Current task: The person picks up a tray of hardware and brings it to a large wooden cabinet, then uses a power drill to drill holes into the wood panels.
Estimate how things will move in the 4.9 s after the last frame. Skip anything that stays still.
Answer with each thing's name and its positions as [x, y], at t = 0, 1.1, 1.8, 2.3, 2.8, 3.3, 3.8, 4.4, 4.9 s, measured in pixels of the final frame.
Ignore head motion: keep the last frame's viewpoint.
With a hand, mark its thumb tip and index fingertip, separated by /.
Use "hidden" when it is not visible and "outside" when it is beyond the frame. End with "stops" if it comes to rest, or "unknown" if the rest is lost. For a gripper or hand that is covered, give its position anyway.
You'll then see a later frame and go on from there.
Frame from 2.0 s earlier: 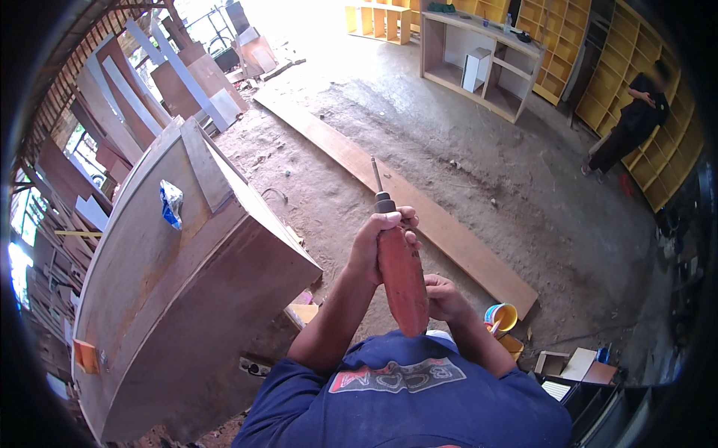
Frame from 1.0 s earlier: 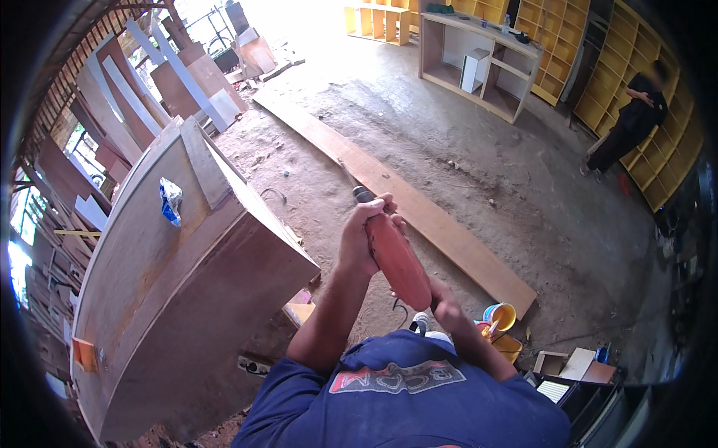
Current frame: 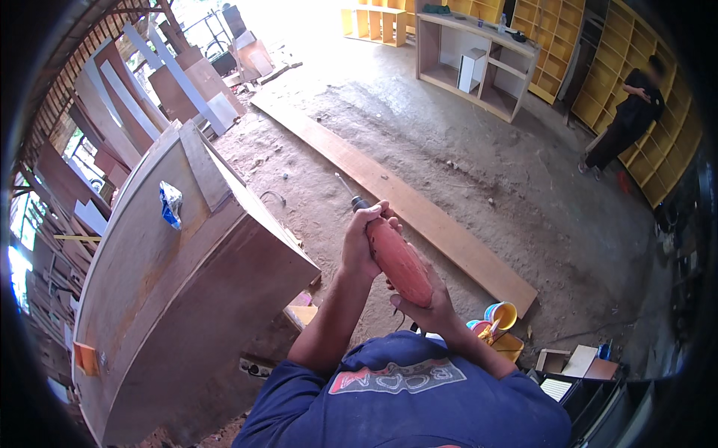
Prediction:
left hand: [373, 209]/[384, 204] [372, 209]/[384, 203] [375, 213]/[391, 207] [375, 212]/[390, 206] [378, 215]/[392, 210] [378, 215]/[394, 212] [379, 215]/[394, 213] [377, 213]/[393, 210] [386, 216]/[401, 212]
right hand: [394, 301]/[410, 252] [399, 306]/[406, 272] [397, 310]/[402, 295] [397, 311]/[403, 296] [418, 325]/[402, 291] [393, 320]/[398, 292] [392, 320]/[397, 296] [396, 323]/[397, 293] [416, 290]/[401, 289]

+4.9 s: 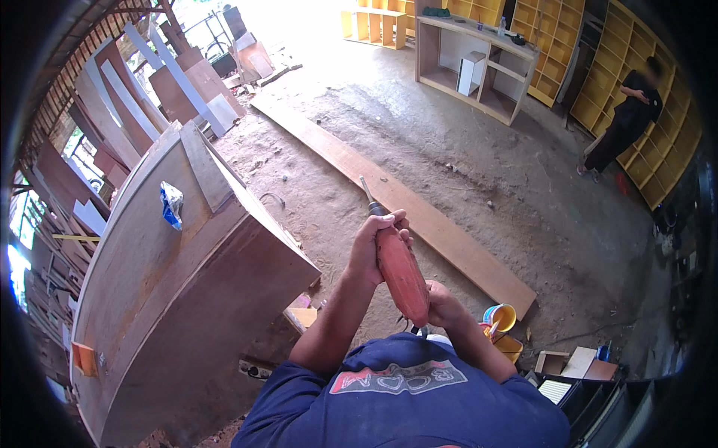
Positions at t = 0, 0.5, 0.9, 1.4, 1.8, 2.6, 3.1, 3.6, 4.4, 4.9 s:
right hand: [417, 291]/[401, 291] [419, 293]/[402, 295] [397, 324]/[400, 289] [394, 316]/[400, 289] [394, 317]/[400, 297] [393, 314]/[400, 293] [420, 305]/[405, 289] [422, 297]/[403, 298] stops

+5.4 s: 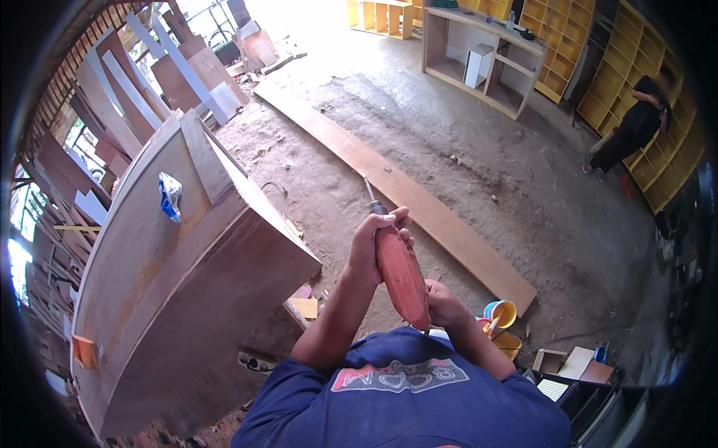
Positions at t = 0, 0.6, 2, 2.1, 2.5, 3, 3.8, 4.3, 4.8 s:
red corded power drill: [402, 273] [398, 268] [403, 255] [405, 250] [412, 225] [378, 174] [319, 121] [309, 115] [308, 128]
left hand: [389, 217]/[404, 211] [382, 213]/[399, 206] [383, 204]/[392, 198] [383, 200]/[390, 193] [371, 178]/[386, 186] [328, 144]/[347, 149] [270, 116]/[283, 113] [266, 117]/[275, 117] [262, 129]/[275, 132]
right hand: [420, 289]/[402, 293] [422, 290]/[406, 284] [401, 300]/[411, 260] [405, 294]/[414, 253] [417, 267]/[420, 220] [391, 203]/[386, 166] [337, 139]/[313, 122] [333, 127]/[296, 121] [335, 132]/[294, 134]

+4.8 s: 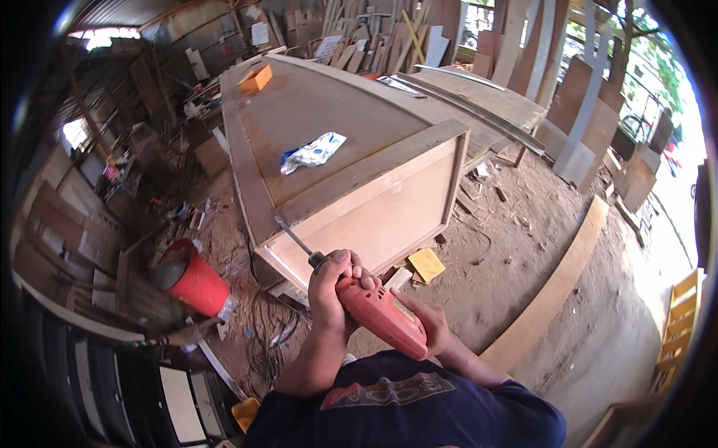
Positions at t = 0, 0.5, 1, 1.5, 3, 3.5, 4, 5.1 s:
red corded power drill: [378, 314] [393, 302] [430, 288] [504, 283] [449, 226] [431, 218] [311, 138] [267, 117]
left hand: [339, 255]/[346, 272] [358, 236]/[359, 258] [392, 240]/[403, 246] [422, 246]/[423, 235] [280, 228]/[282, 218] [268, 231]/[272, 223] [253, 211]/[258, 207] [245, 207]/[253, 207]
right hand: [394, 347]/[397, 292] [403, 324]/[433, 301] [429, 307]/[459, 289] [504, 303]/[520, 285] [456, 245]/[483, 215] [445, 232]/[468, 198] [348, 128]/[336, 79] [298, 92]/[261, 43]

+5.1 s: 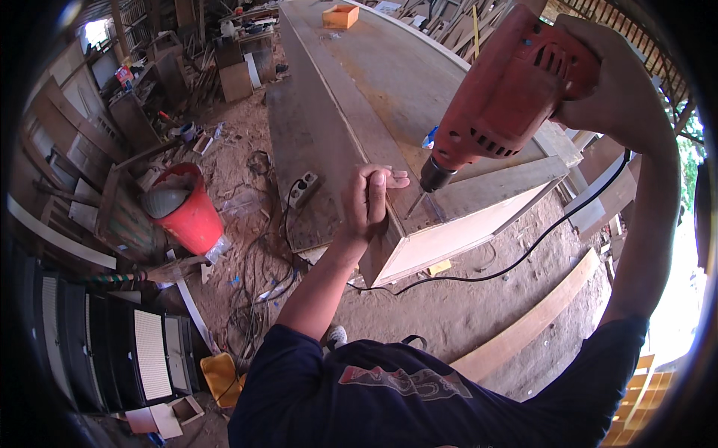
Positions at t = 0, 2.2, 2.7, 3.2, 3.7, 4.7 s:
red corded power drill: [505, 95] [498, 111] [534, 79] [543, 80] [559, 85] [536, 100]
left hand: [383, 173]/[387, 174] [383, 174]/[387, 172] [412, 145]/[418, 146] [415, 172]/[420, 174] [409, 212]/[407, 200] [410, 223]/[412, 202]
right hand: [570, 110]/[558, 29] [572, 124]/[555, 43] [592, 120]/[579, 32] [597, 127]/[588, 39] [618, 131]/[617, 50] [592, 128]/[591, 52]

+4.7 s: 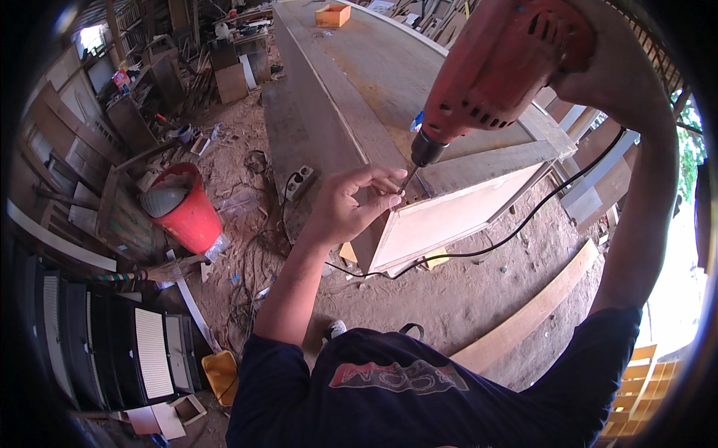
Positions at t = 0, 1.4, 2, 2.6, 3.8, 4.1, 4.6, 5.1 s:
red corded power drill: [499, 69] [480, 67] [471, 71] [521, 76] [565, 297] [553, 275] [547, 265] [548, 284]
left hand: [397, 198]/[398, 179] [487, 55]/[475, 61] [479, 71]/[454, 73] [403, 192]/[407, 155] [490, 187]/[496, 169] [489, 221]/[493, 205] [338, 160]/[370, 119] [361, 170]/[378, 129]
right hand: [555, 90]/[546, 22] [533, 75]/[509, 12] [521, 83]/[495, 21] [570, 81]/[577, 38] [551, 312]/[555, 314] [539, 291]/[544, 289] [531, 280]/[535, 279] [518, 294]/[515, 298]

